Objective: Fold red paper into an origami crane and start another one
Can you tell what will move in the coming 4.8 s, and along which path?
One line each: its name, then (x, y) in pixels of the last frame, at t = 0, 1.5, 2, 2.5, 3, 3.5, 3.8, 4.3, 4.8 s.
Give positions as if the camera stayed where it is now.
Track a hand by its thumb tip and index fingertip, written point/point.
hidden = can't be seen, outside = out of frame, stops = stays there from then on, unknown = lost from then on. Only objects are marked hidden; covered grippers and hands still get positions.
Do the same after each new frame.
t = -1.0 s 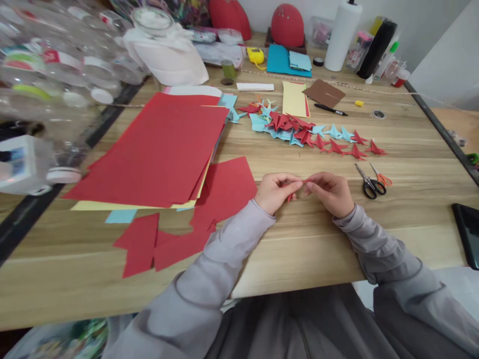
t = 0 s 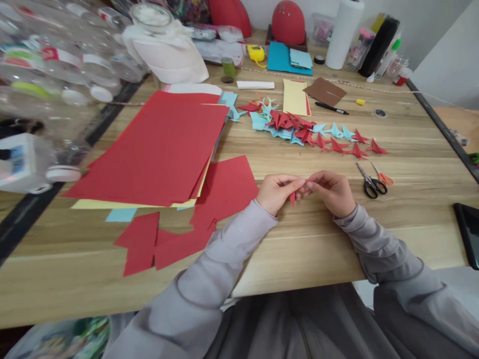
red origami crane: (293, 196) (302, 182) (301, 185) (301, 186) (297, 176) (297, 184) (302, 182) (304, 180) (298, 178)
left hand: (310, 181)/(307, 184) (302, 184)/(306, 186) (300, 185)/(304, 187) (299, 185)/(304, 187) (295, 177)/(297, 168) (307, 188)/(304, 183) (306, 183)/(298, 167) (309, 187)/(301, 170) (306, 181)/(300, 174)
right hand: (306, 185)/(307, 185) (308, 182)/(307, 184) (307, 186)/(302, 188) (307, 187)/(302, 187) (314, 179)/(312, 182) (305, 186)/(305, 190) (300, 193)/(302, 197) (306, 182)/(309, 182) (311, 177)/(317, 172)

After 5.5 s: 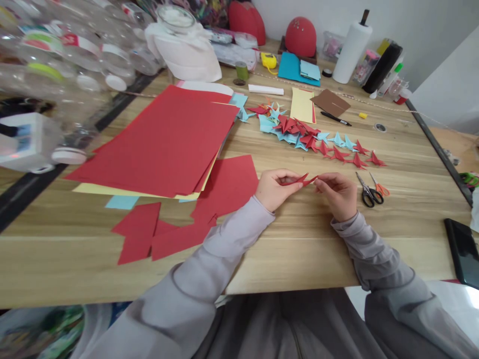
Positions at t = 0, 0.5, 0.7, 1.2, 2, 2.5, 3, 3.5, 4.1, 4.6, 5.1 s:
right hand: (314, 180)/(318, 179) (315, 181)/(319, 175) (314, 181)/(317, 176) (315, 180)/(319, 181) (317, 180)/(316, 180) (316, 180)/(317, 187) (312, 183)/(307, 187) (307, 190)/(307, 193) (309, 186)/(308, 192) stops

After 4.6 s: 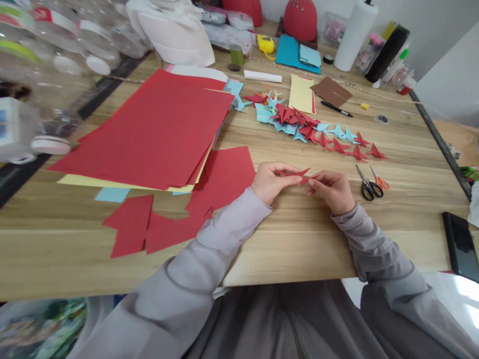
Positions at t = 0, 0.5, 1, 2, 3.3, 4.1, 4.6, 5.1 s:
right hand: (307, 181)/(309, 186) (307, 179)/(309, 185) (311, 177)/(310, 177) (309, 179)/(305, 177) (318, 170)/(316, 162) (309, 175)/(309, 181) (304, 180)/(307, 172) (320, 183)/(314, 182)

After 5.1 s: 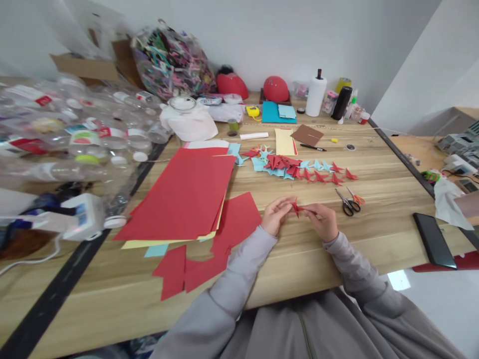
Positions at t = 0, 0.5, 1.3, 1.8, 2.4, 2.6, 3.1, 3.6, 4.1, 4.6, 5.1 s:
red origami crane: (296, 207) (293, 209) (289, 203) (289, 202) (292, 204) (292, 205) (294, 206) (294, 206) (293, 210) (293, 219) (293, 225)
black-handled scissors: (347, 204) (347, 204) (346, 202) (338, 208) (314, 234) (311, 237) (309, 237) (310, 237) (310, 240) (311, 248) (309, 257)
left hand: (293, 207)/(293, 199) (303, 215)/(297, 202) (294, 209)/(294, 204) (295, 210)/(293, 203) (296, 211)/(298, 207) (297, 211)/(299, 208) (298, 213)/(300, 208) (298, 213)/(301, 209) (299, 217)/(301, 213) (298, 226)/(300, 219) (298, 234)/(300, 226)
right hand: (306, 211)/(301, 211) (302, 213)/(298, 210) (348, 207)/(349, 203) (338, 213)/(337, 206) (322, 233)/(308, 240) (323, 236)/(303, 243) (314, 235)/(299, 244) (314, 234)/(301, 244) (315, 239)/(299, 247) (317, 256)/(302, 253) (315, 266)/(297, 257)

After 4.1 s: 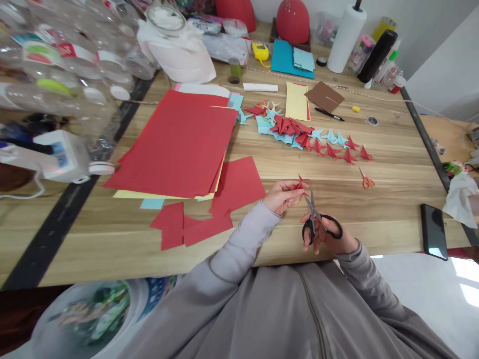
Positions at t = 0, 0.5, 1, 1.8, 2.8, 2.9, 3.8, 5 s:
red origami crane: (300, 184) (299, 194) (298, 200) (295, 201) (293, 202) (293, 202) (293, 201) (293, 197)
black-handled scissors: (315, 218) (316, 228) (312, 235) (315, 233) (318, 234) (317, 234) (317, 234) (328, 231)
left hand: (306, 193)/(307, 188) (304, 202)/(305, 195) (303, 211)/(305, 202) (302, 213)/(304, 202) (300, 213)/(302, 202) (300, 212)/(301, 202) (300, 211)/(301, 200) (300, 207)/(301, 197)
right hand: (321, 219)/(301, 223) (322, 237)/(304, 230) (317, 246)/(297, 232) (316, 242)/(301, 237) (320, 241)/(305, 237) (319, 242)/(305, 237) (319, 242)/(304, 237) (328, 241)/(316, 232)

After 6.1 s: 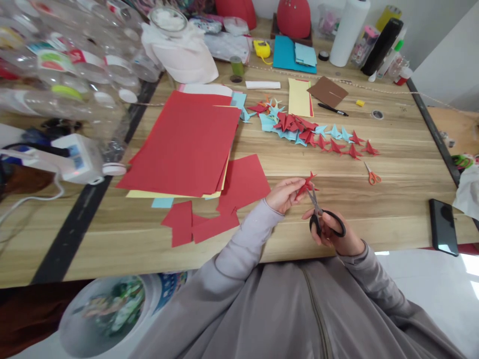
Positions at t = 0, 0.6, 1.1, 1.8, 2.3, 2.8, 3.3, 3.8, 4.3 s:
black-handled scissors: (320, 213) (322, 216) (325, 220) (326, 223) (326, 221) (325, 219) (328, 219) stops
left hand: (308, 181)/(313, 186) (309, 193)/(310, 183) (307, 198)/(309, 187) (308, 199)/(310, 189) (309, 199)/(310, 190) (309, 194)/(310, 185) (311, 197)/(310, 188) stops
right hand: (321, 212)/(302, 219) (323, 217)/(305, 222) (328, 222)/(309, 227) (329, 226)/(312, 233) (329, 224)/(313, 231) (330, 218)/(308, 226) (331, 217)/(312, 228) (332, 220)/(315, 231) (334, 220)/(319, 233)

